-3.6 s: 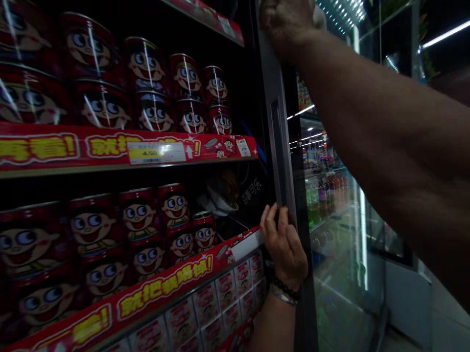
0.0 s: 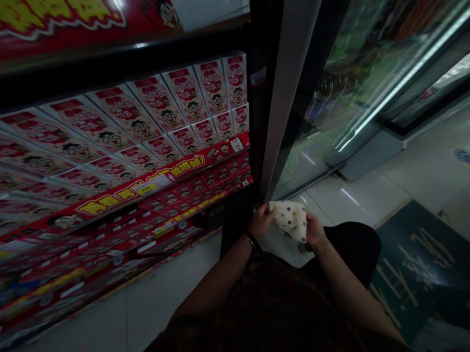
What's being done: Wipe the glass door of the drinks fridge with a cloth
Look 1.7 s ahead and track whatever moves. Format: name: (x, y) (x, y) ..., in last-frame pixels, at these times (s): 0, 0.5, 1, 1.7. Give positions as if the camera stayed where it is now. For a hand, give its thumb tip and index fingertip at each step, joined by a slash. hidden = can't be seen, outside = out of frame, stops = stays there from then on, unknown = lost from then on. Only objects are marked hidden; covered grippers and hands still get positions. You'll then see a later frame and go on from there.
white spotted cloth: (291, 221) (314, 204) (304, 210) hidden
right hand: (300, 210)/(287, 212) (311, 210)/(312, 201) (309, 208)/(308, 217) unknown

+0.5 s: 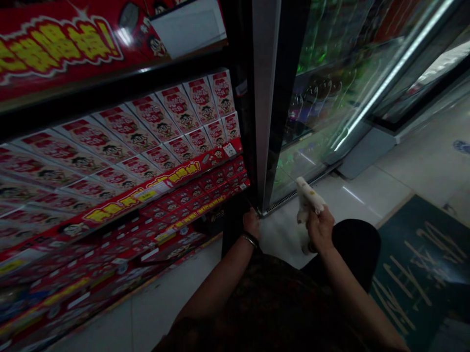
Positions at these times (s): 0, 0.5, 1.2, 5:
white spotted cloth: (308, 202) (300, 209) outside outside
right hand: (306, 209)/(307, 200) (305, 207)/(305, 217) outside unknown

